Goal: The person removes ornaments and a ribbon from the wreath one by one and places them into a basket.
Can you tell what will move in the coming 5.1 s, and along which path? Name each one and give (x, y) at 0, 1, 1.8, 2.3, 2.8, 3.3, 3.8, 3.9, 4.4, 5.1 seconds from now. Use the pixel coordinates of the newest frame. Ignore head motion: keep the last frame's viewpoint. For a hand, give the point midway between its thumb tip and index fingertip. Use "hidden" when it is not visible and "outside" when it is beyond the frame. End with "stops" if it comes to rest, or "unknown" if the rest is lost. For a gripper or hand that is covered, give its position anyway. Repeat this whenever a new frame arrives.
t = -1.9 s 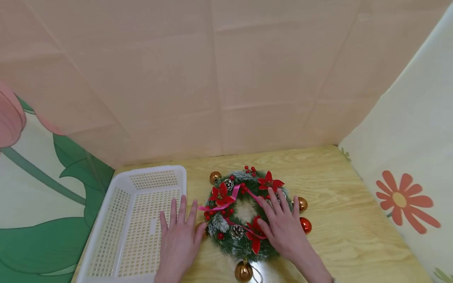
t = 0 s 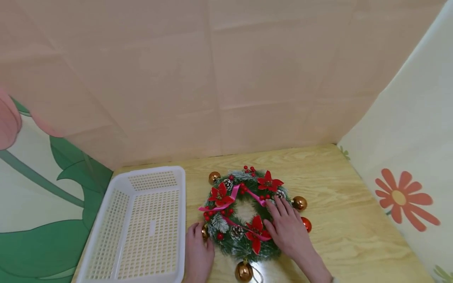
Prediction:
gold ball ornament: (205, 232) (206, 223) (153, 220) (143, 203) (155, 200) (159, 214) (160, 218) stops
left hand: (214, 231) (215, 221) (163, 220) (152, 203) (164, 199) (168, 216) (170, 218) (170, 218) (170, 219) (186, 215)

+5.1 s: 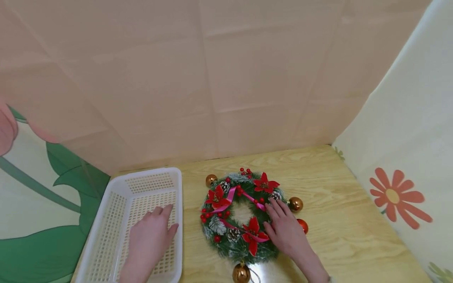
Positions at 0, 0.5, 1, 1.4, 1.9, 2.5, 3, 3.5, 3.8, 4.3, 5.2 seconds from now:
gold ball ornament: (241, 274) (241, 274) (241, 274) (243, 274) (245, 273) (239, 269) (227, 255) (184, 231) (155, 206) (145, 192) (143, 205)
left hand: (182, 218) (227, 245) (250, 266) (251, 272) (254, 271) (249, 266) (236, 256) (192, 231) (162, 210) (152, 196) (150, 207)

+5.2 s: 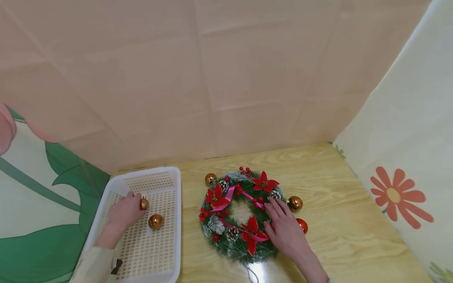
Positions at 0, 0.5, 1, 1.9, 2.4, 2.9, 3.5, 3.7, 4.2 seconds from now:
left hand: (150, 206) (147, 211) (155, 202) (209, 183) (212, 178) (220, 178) (216, 186) (215, 185) (214, 174)

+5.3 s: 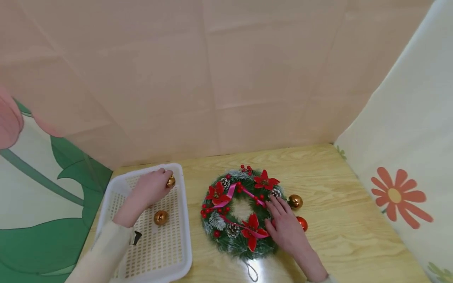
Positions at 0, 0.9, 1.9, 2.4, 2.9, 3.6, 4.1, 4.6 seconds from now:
gold ball ornament: (169, 182) (160, 198) (165, 197) stops
left hand: (179, 184) (167, 203) (142, 209) (105, 223) (108, 236) stops
right hand: (275, 210) (275, 211) (275, 211) (274, 210) (274, 210) (299, 211) (303, 220) (305, 219)

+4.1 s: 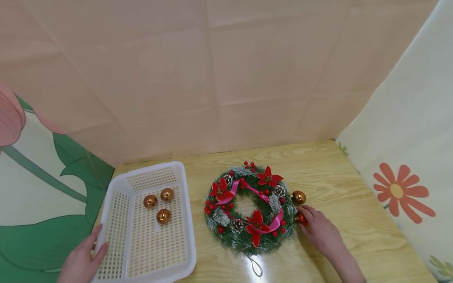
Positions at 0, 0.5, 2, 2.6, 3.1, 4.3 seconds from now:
red ball ornament: (301, 218) (306, 215) (184, 227) (172, 236) hidden hidden
right hand: (307, 216) (310, 215) (188, 228) (178, 238) (181, 248) (181, 244)

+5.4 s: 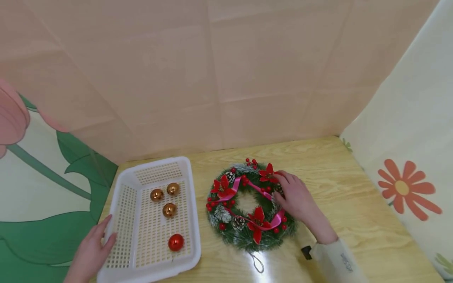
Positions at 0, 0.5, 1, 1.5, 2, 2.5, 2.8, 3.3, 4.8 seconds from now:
gold ball ornament: hidden hidden (299, 196) (302, 202) (304, 199) (301, 188) (284, 185) (231, 203) hidden
right hand: (282, 185) (297, 188) (305, 194) (308, 203) (310, 200) (306, 188) (288, 185) (234, 203) (188, 231)

